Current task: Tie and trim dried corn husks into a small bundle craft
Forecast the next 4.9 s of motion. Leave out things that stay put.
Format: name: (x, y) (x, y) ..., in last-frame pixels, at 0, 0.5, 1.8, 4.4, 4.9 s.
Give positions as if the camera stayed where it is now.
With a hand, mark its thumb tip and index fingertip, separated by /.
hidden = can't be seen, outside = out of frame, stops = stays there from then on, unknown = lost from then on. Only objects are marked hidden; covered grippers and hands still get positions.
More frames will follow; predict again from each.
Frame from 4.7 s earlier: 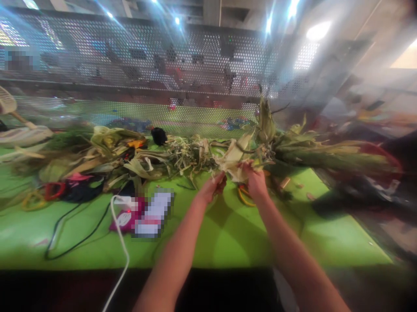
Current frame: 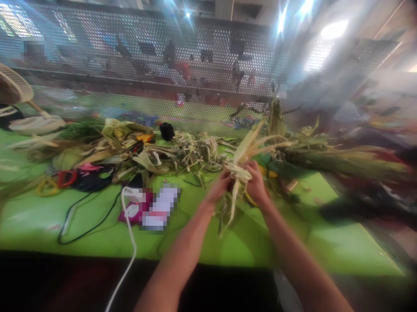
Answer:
bunch of dried corn husks: (242, 161) (248, 166) (257, 161) (266, 155) (240, 157)
right hand: (229, 176)/(228, 170) (234, 170)/(235, 178) unknown

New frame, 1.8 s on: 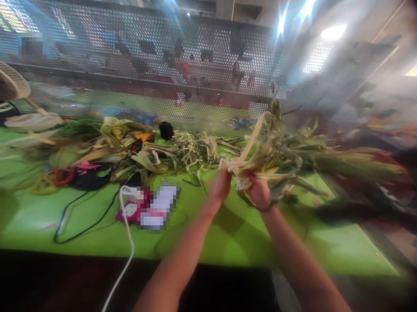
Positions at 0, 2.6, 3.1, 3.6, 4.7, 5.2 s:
bunch of dried corn husks: (255, 161) (266, 155) (240, 158) (227, 155) stops
left hand: (224, 175)/(223, 176) (229, 142)/(227, 142) (241, 185)/(235, 168) (219, 160)/(211, 152) (218, 224)/(219, 212) (197, 267)/(200, 254)

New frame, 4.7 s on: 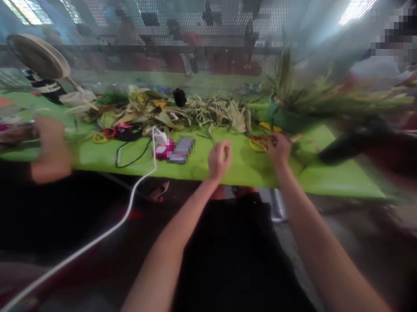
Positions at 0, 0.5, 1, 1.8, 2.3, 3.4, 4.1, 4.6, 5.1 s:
single corn husk leaf: hidden hidden hidden (236, 112) (243, 123) (246, 129) (235, 123) (232, 116) (235, 120)
left hand: (224, 155)/(225, 149) (209, 200)/(211, 193) (238, 120)/(241, 122) (234, 123)/(232, 125) (235, 122)/(232, 124) (241, 130)/(239, 133) (227, 121)/(226, 123) (221, 114)/(220, 117) (231, 117)/(231, 122)
right hand: (263, 140)/(261, 135) (256, 140)/(255, 136) (232, 124)/(236, 120) (234, 121)/(237, 124) (237, 119)/(241, 122) (245, 113)/(250, 115) (243, 111)/(246, 120) (261, 144)/(241, 152) (232, 132)/(236, 135)

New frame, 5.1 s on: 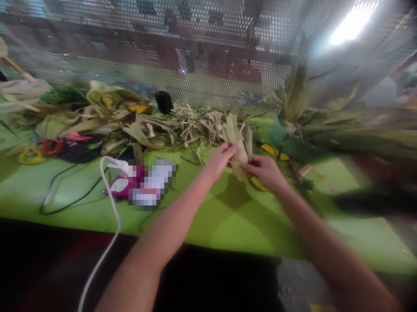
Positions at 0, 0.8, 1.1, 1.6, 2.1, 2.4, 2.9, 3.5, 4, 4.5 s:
single corn husk leaf: (237, 149) (244, 147) (244, 146) (252, 150) (259, 150) (254, 145) (255, 145) (253, 145) (253, 145) (262, 154)
bunch of thin corn husk strips: hidden hidden hidden (240, 150) (205, 129) (236, 138) (238, 140) (237, 139) (239, 139) (159, 110)
left hand: (232, 146)/(230, 151) (239, 160)/(235, 162) (238, 161)/(235, 163) (236, 148)/(231, 151) (199, 131)/(200, 130) (233, 157)/(232, 153) (237, 159)/(233, 159) (236, 161)/(232, 162) (244, 164)/(240, 167) (165, 112)/(163, 112)
right hand: (231, 167)/(236, 170) (240, 166)/(242, 169) (241, 166)/(242, 169) (245, 161)/(245, 162) (247, 155)/(249, 155) (243, 158)/(244, 157) (236, 162)/(236, 161) (236, 163)/(235, 164) (240, 163)/(241, 166) (246, 154)/(250, 158)

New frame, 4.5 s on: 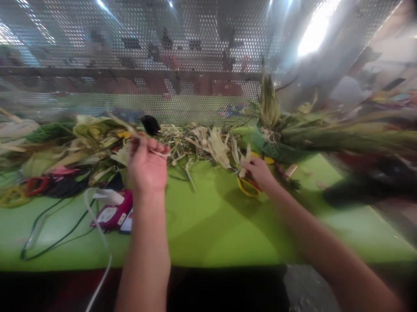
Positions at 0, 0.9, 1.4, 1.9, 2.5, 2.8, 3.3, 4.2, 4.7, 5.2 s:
single corn husk leaf: (246, 161) (234, 150) (235, 149) (229, 151) (227, 149) (229, 152) (231, 150) (232, 150) (233, 151) (239, 150)
bunch of thin corn husk strips: (138, 137) (199, 158) (194, 157) (205, 154) (211, 153) (209, 154) (211, 155) (215, 154) (216, 154) (153, 142)
left hand: (144, 138)/(143, 139) (204, 157)/(207, 159) (200, 153)/(205, 161) (214, 161)/(214, 164) (217, 165)/(214, 169) (216, 164)/(214, 167) (216, 165)/(215, 170) (218, 168)/(220, 168) (220, 168)/(222, 168) (148, 138)/(151, 145)
right hand: (230, 163)/(236, 166) (230, 166)/(228, 162) (229, 158)/(232, 159) (229, 161)/(230, 147) (221, 163)/(223, 166) (218, 166)/(219, 165) (218, 169)/(219, 171) (222, 170)/(224, 174) (221, 171)/(222, 174) unknown

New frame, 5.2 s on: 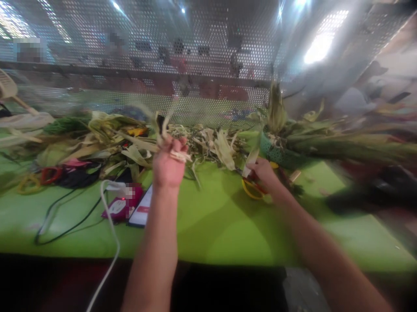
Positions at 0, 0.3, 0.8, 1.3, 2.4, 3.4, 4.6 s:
single corn husk leaf: (245, 153) (249, 153) (237, 151) (237, 153) (253, 160) (238, 167) (236, 180)
bunch of thin corn husk strips: (167, 140) (202, 150) (221, 154) (223, 155) (124, 136) (225, 151) hidden
left hand: (163, 136)/(166, 142) (204, 150)/(204, 155) (227, 167)/(224, 169) (225, 168)/(226, 169) (136, 138)/(138, 139) (228, 165)/(227, 162) unknown

